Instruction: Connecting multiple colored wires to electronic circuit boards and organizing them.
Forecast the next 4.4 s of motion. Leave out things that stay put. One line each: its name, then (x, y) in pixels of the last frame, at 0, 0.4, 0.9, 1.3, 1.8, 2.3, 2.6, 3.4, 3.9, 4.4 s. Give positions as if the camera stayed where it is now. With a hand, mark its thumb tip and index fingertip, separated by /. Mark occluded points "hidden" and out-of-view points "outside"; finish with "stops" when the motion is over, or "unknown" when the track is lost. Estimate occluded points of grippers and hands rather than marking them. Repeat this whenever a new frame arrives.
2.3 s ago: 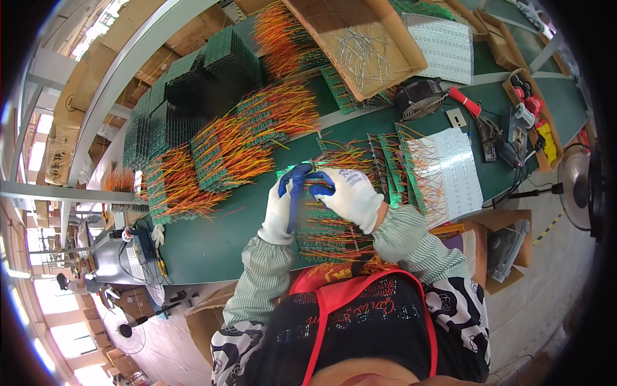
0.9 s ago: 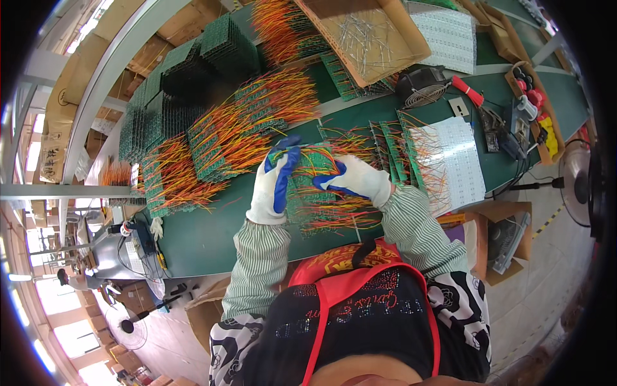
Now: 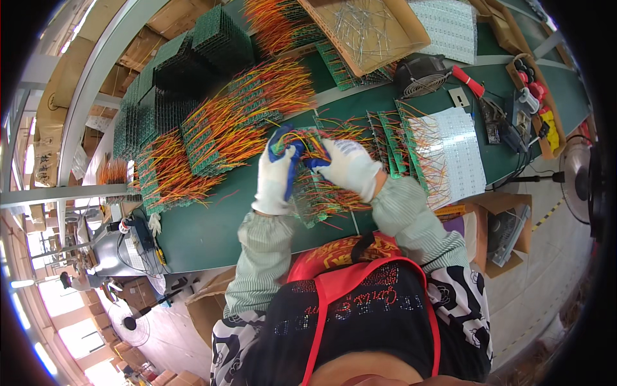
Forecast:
green circuit board panel with orange wires: (305, 162) (307, 159) (304, 146) (305, 161) (305, 148) (325, 174) stops
green circuit board panel with orange wires: (267, 93) (267, 93) (267, 93) (267, 93) (267, 93) (267, 93) (267, 93) (265, 99) (265, 86) (289, 101)
left hand: (296, 147)/(292, 131) (307, 153)/(307, 141) (299, 146)/(292, 138) (298, 146)/(303, 135) (295, 147)/(286, 137) (309, 169)/(293, 136) (298, 154)/(286, 127) (239, 79)/(221, 72) (234, 74)/(224, 60) (256, 100)/(256, 74)
right hand: (313, 166)/(322, 150) (316, 171)/(319, 159) (313, 162)/(324, 156) (315, 185)/(327, 174) (315, 182)/(322, 172) (336, 178)/(347, 169) (352, 168)/(366, 157) (294, 171)/(294, 142) (311, 129)/(313, 91) (314, 108)/(318, 44)

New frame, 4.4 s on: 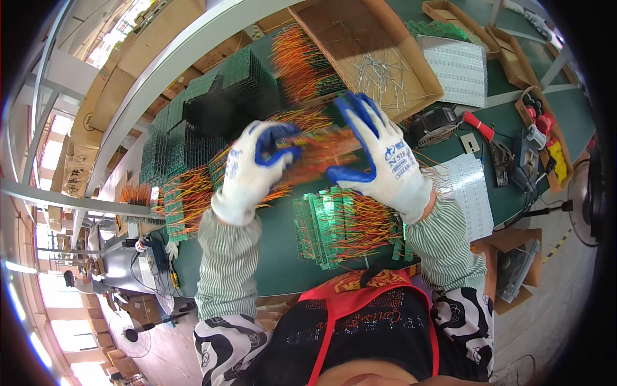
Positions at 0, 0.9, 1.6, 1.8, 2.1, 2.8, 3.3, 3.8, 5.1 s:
green circuit board panel with orange wires: (313, 154) (330, 219) (333, 205) (330, 202) (325, 194) (328, 196) (323, 202) (334, 205) (340, 215)
left hand: (286, 156)/(286, 132) (313, 192)/(309, 180) (322, 195)/(319, 183) (320, 198)/(323, 183) (321, 199)/(320, 183) (328, 199)/(322, 186) (314, 192)/(313, 178) (322, 202)/(312, 187) (219, 185)/(202, 179)
right hand: (336, 169)/(342, 111) (323, 206)/(334, 195) (332, 194)/(337, 180) (339, 197)/(325, 170) (334, 200)/(330, 173) (334, 194)/(339, 186) (334, 218)/(331, 205) (330, 224)/(332, 200) (326, 249)/(326, 207)

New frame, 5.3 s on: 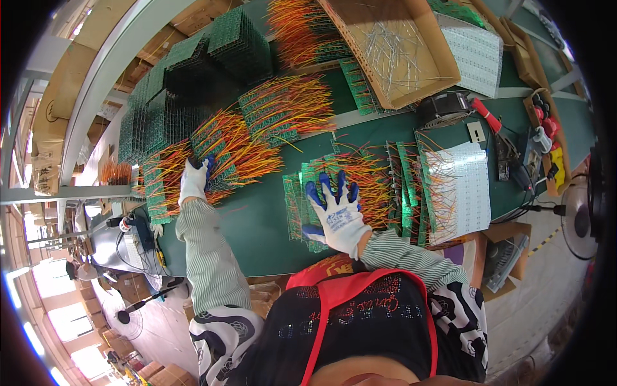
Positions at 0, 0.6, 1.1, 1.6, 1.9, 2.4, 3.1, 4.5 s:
green circuit board panel with orange wires: (229, 150) (226, 150) (228, 149) (228, 149) (207, 140) (311, 197) (330, 231) (327, 190)
left hand: (208, 160)/(190, 157) (210, 153)/(185, 151) (206, 150)/(186, 147) (214, 147)/(188, 153) (200, 142)/(165, 136) (294, 221)/(275, 186) (308, 180)/(311, 170) (305, 170)/(304, 156)

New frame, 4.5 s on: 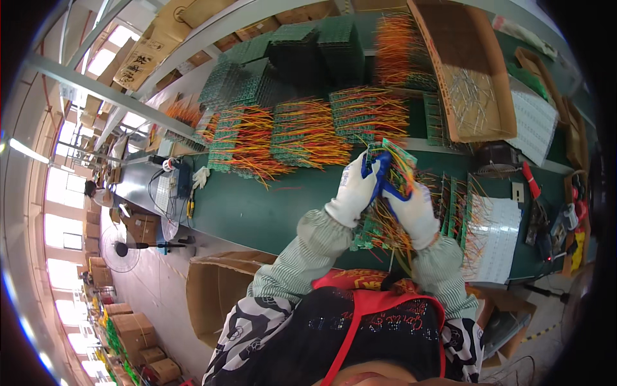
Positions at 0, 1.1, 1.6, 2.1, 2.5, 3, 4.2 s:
green circuit board panel with orange wires: (389, 188) (386, 193) (386, 188) (386, 184) (388, 179) (375, 178) (389, 193)
left hand: (378, 164)/(378, 154) (385, 180)/(390, 167) (384, 174)/(388, 161) (382, 179)/(384, 168) (385, 178)/(384, 160) (369, 162)/(372, 152) (338, 115)/(330, 105)
right hand: (384, 192)/(390, 176) (390, 194)/(383, 183) (387, 193)/(385, 180) (393, 188)/(393, 172) (392, 184)/(395, 176) (393, 206)/(392, 193) (359, 225)/(361, 190)

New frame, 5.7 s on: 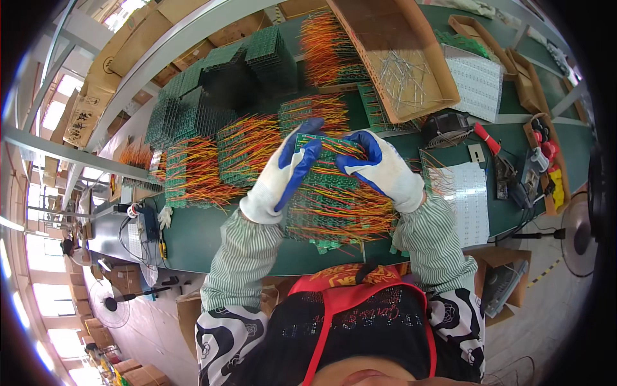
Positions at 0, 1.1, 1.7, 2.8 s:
left hand: (316, 151)/(318, 130) (332, 162)/(329, 151) (323, 153)/(325, 145) (327, 173)/(327, 155)
right hand: (340, 166)/(342, 144) (343, 166)/(349, 151) (340, 200)/(341, 183) (338, 200)/(349, 195)

